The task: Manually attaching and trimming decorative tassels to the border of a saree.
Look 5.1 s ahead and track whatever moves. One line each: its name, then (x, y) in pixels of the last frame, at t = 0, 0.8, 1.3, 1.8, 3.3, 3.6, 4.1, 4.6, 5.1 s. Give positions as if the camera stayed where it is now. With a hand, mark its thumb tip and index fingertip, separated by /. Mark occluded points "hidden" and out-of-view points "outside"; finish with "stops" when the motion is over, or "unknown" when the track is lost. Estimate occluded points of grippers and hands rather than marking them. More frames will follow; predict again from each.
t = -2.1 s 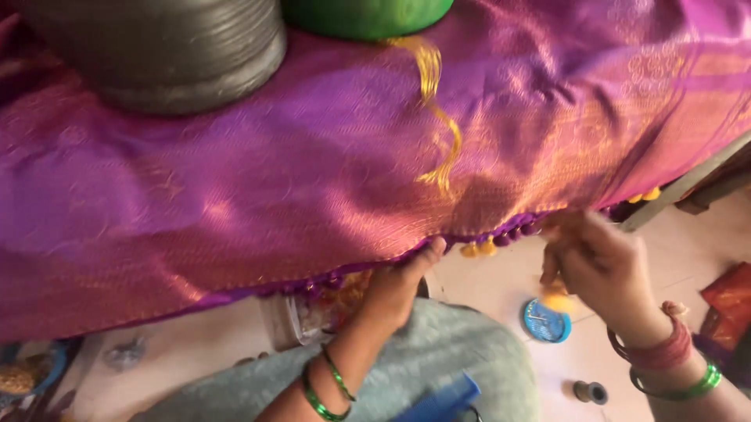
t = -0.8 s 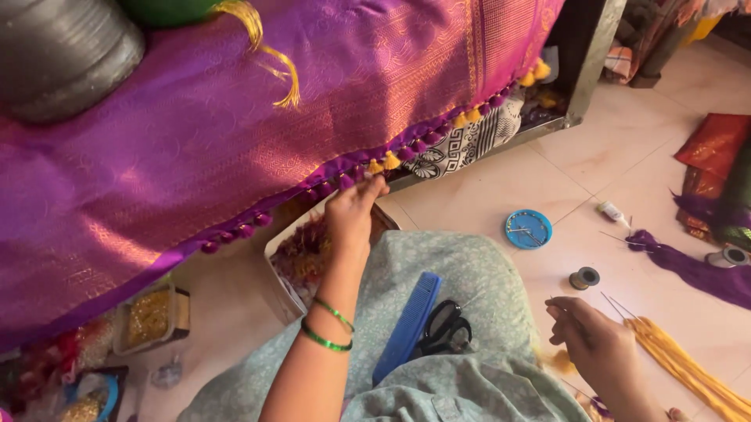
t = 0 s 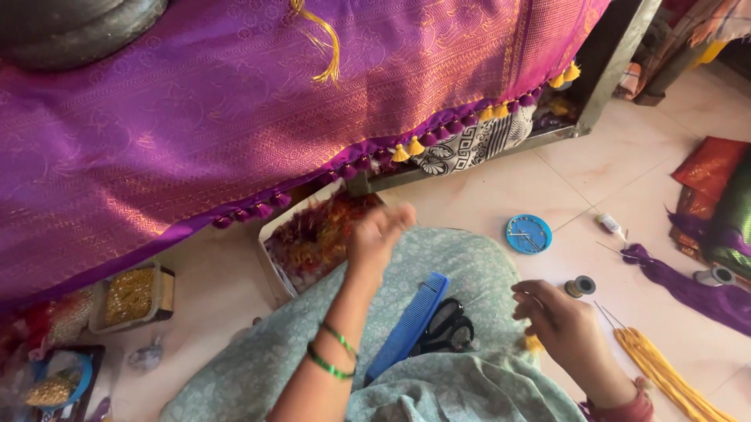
blue comb: (407, 326) (405, 338) (519, 302) (519, 245) (468, 270) (464, 282) (523, 236) (462, 287) (540, 238)
yellow tassel thread bundle with needle: (533, 341) (349, 282) (461, 204) (490, 276) (467, 275) (463, 280) (464, 294) (468, 280) (457, 286)
left hand: (415, 218)/(416, 213) (347, 275)/(351, 268) (468, 195)/(469, 194) (480, 296)/(481, 297) (449, 297)/(447, 298) (447, 305)/(446, 307) (444, 309)/(445, 315) (444, 303)/(443, 305) (431, 298)/(431, 299)
right hand: (521, 302)/(515, 290) (413, 313)/(397, 308) (527, 297)/(516, 278) (535, 269)/(535, 257) (511, 292)/(504, 281) (505, 301)/(504, 288) (535, 269)/(542, 265) (514, 310)/(506, 294) (550, 272)/(554, 266)

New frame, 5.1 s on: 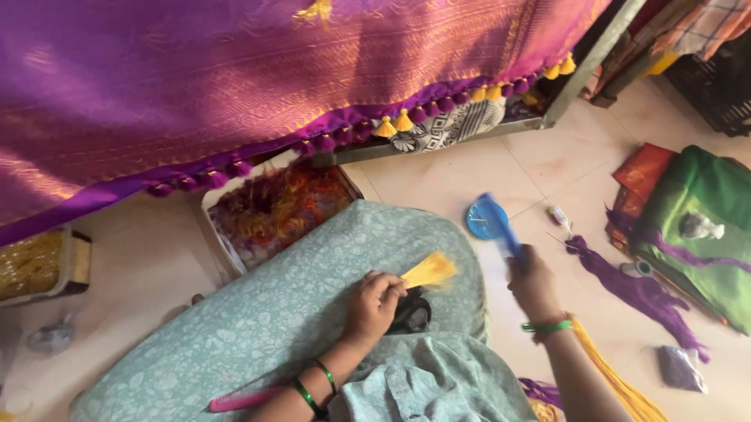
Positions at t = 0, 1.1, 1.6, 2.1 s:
blue comb: (502, 230) (404, 274) stops
yellow tassel thread bundle with needle: (427, 272) (401, 248) (362, 260) (384, 269)
purple and gold saree: (258, 76) (173, 93) (201, 132) hidden
left hand: (401, 283)/(400, 284) outside outside unknown
right hand: (511, 263)/(514, 257) (437, 187)/(431, 193) (388, 229)/(382, 228) (393, 238)/(394, 232)

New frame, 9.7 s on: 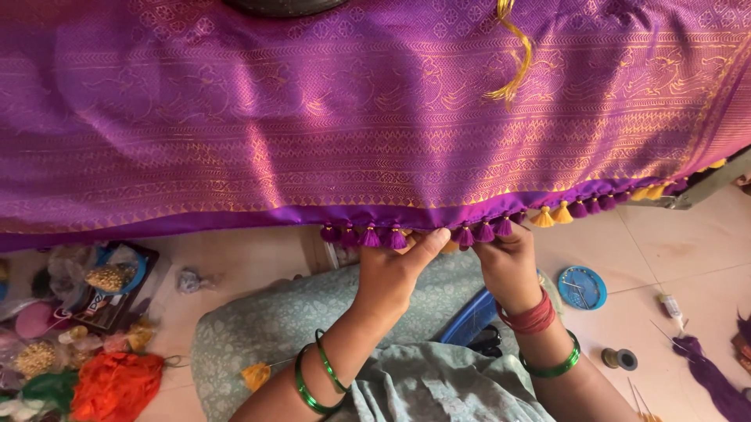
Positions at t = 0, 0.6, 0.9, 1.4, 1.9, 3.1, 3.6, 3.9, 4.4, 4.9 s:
yellow tassel thread bundle with needle: (448, 245) (446, 247) (436, 254) (442, 247) (448, 239) (448, 208) (486, 161) (496, 217) (453, 200) (468, 202)
purple and gold saree: (375, 123) (370, 125) (372, 122) (351, 118) (345, 109) (338, 113) (331, 107) (329, 101) (350, 107) (350, 107)
left hand: (443, 233)/(439, 220) (443, 234)/(440, 226) (441, 224)/(450, 228) (455, 212)/(458, 213) (450, 197)/(453, 192) (450, 171)/(464, 175) (454, 168)/(459, 168) (458, 191)/(457, 188) (453, 194)/(466, 199) (456, 201)/(461, 193)
right hand: (467, 234)/(463, 227) (463, 232)/(458, 227) (459, 235)/(453, 232) (525, 211)/(530, 203) (471, 208)/(471, 209) (507, 157)/(517, 159) (590, 113)/(614, 99) (592, 189)/(589, 185) (517, 203)/(480, 209) (468, 202)/(456, 203)

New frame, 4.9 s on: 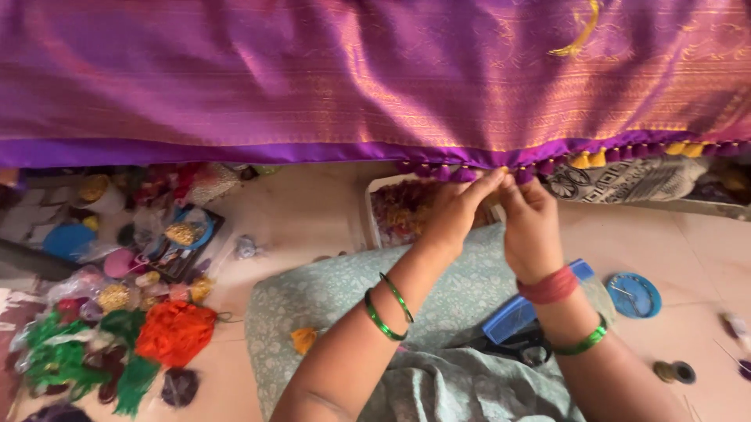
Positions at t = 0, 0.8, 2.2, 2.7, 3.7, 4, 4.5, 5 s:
blue comb: (522, 308) (522, 308) (580, 192) (534, 257) (460, 326) stops
yellow tassel thread bundle with needle: (505, 178) (482, 183) (479, 187) (477, 188) (495, 197) (493, 182) (490, 208) (489, 203)
purple and gold saree: (399, 82) (399, 82) (394, 73) (385, 71) (397, 77) stops
left hand: (493, 176)/(498, 171) (481, 163)/(478, 165) (490, 164)/(494, 171) (487, 160)/(495, 176) (500, 177)/(502, 181) (493, 186)/(497, 185) (499, 178)/(501, 182) (487, 191)/(484, 189)
right hand: (505, 178)/(492, 178) (494, 191)/(478, 200) (560, 203)/(534, 196) (525, 279)/(491, 274) (503, 187)/(490, 191) (501, 181)/(495, 181) (497, 199)/(495, 197) (501, 174)/(491, 179)

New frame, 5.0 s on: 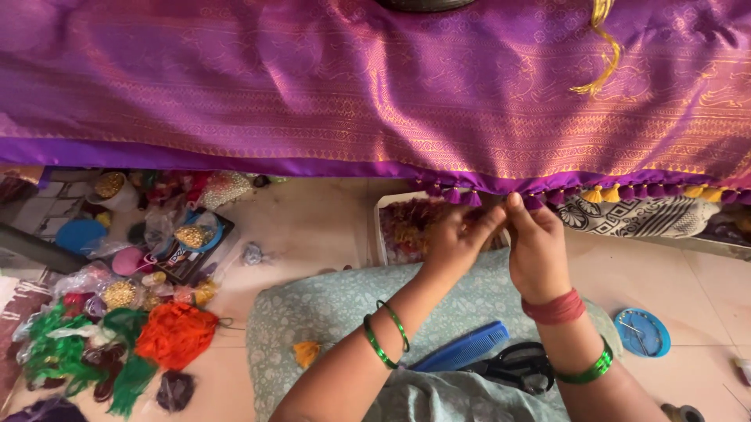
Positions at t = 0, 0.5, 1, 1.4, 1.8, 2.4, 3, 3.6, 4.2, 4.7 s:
yellow tassel thread bundle with needle: (502, 225) (508, 203) (515, 218) (501, 212) (514, 203) (499, 224) (495, 225) (507, 220) (499, 236) (499, 217)
single gold thread strand: hidden hidden hidden hidden hidden hidden (593, 97) (523, 159) (488, 223) (472, 239)
left hand: (501, 213)/(498, 211) (507, 213)/(512, 212) (515, 201)/(518, 203) (497, 227)/(496, 218) (507, 205)/(498, 198) (512, 203)/(510, 203) (503, 197)/(507, 199) (504, 195)/(512, 202) (496, 202)/(507, 202) (498, 196)/(507, 201)
right hand: (516, 197)/(505, 202) (525, 194)/(509, 197) (518, 220)/(508, 221) (520, 188)/(509, 203) (521, 202)/(507, 207) (557, 210)/(551, 208) (622, 57)/(618, 55) (547, 263)/(539, 262) (518, 248)/(505, 216) (498, 254)/(506, 229)

